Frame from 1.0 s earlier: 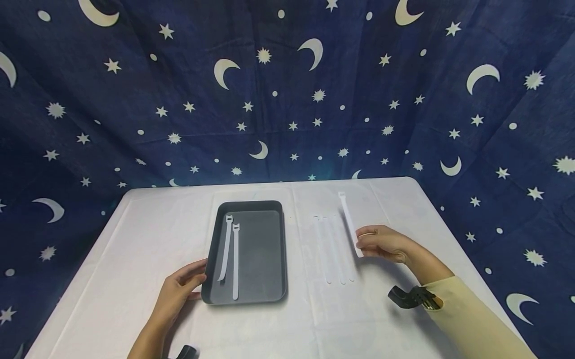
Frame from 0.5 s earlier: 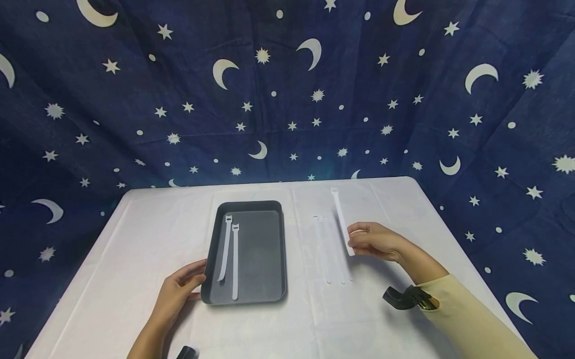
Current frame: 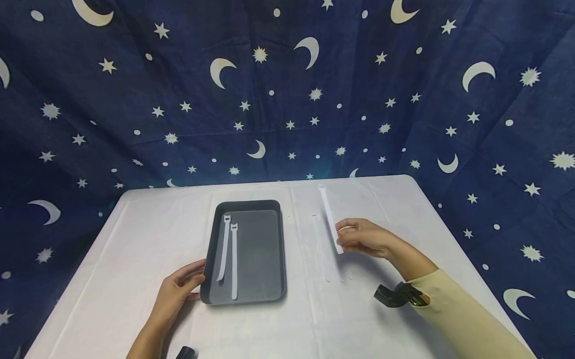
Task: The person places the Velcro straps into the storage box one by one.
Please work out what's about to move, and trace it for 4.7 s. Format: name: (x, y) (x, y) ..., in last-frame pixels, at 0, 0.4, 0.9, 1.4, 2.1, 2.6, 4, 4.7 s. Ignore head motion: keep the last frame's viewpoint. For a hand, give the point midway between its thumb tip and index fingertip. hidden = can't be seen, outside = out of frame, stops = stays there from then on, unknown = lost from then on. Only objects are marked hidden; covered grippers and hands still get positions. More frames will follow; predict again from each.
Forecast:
white Velcro strap: (331, 220) (322, 221) (310, 224) (297, 229) (275, 236) (258, 240) (246, 246) (244, 247)
right hand: (339, 239) (330, 241) (318, 243) (303, 247) (283, 255) (266, 259) (249, 265) (246, 264)

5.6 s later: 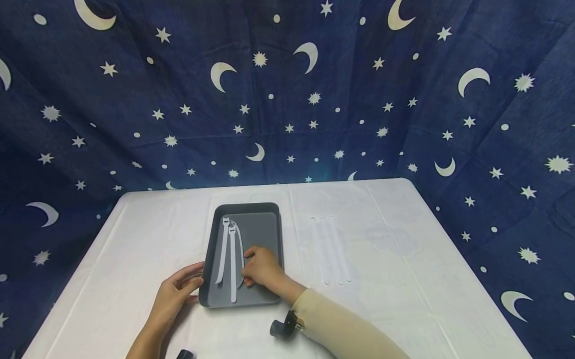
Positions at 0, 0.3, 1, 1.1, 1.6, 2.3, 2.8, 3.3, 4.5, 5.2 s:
right hand: (244, 267) (244, 267) (267, 255) (283, 250) (351, 255) (350, 266) (348, 266) (349, 265) (346, 255) (343, 249)

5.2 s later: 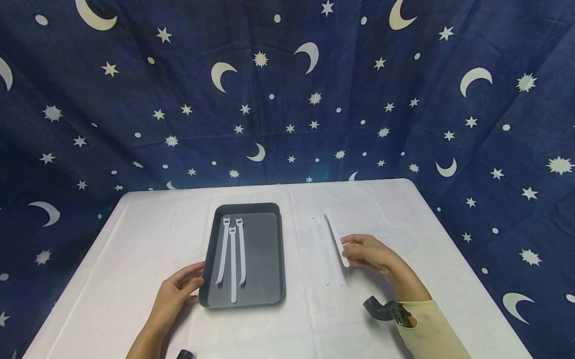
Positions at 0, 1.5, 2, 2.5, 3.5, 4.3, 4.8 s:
white Velcro strap: (336, 240) (296, 235) (272, 243) (259, 245) (252, 247) stops
right hand: (344, 250) (299, 253) (276, 260) (262, 262) (255, 265) (259, 263) (309, 245)

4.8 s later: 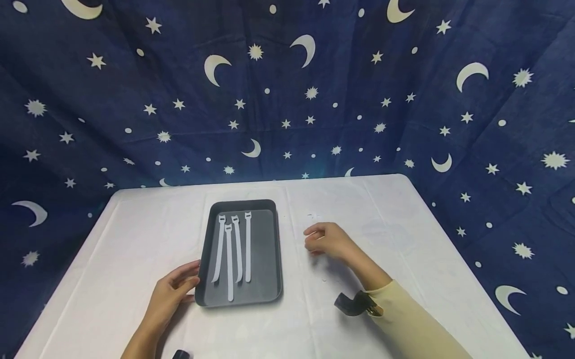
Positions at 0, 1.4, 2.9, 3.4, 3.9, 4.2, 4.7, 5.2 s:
white Velcro strap: hidden (329, 247) (329, 241) (323, 234) (308, 236) (297, 235) (280, 238) (267, 240)
right hand: (307, 242) (337, 265) (334, 253) (328, 248) (312, 250) (302, 251) (286, 255) (273, 259)

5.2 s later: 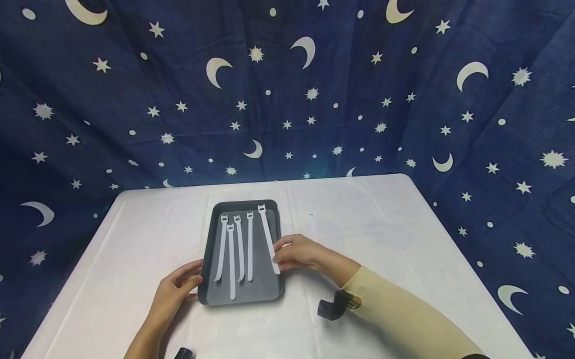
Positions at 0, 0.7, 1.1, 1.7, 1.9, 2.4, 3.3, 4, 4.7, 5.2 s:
white Velcro strap: (269, 239) (260, 238) (257, 243) (256, 247) (256, 249) (253, 254) stops
right hand: (274, 258) (264, 257) (260, 261) (260, 267) (260, 272) (260, 270) (325, 258) (324, 261) (322, 257) (318, 254)

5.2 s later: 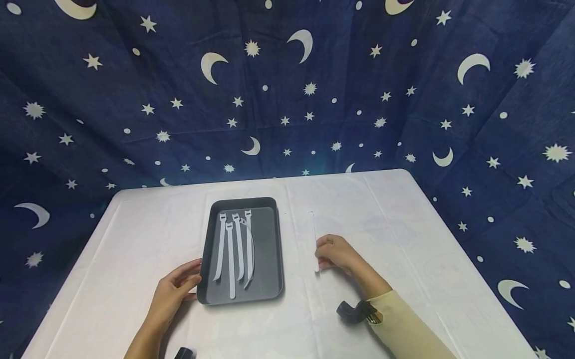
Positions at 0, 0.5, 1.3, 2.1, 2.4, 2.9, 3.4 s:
white Velcro strap: (314, 240) (312, 233) (275, 231) (261, 232) (258, 235) (256, 244) (256, 246)
right hand: (318, 252) (316, 244) (281, 243) (265, 246) (262, 248) (260, 255) (259, 255)

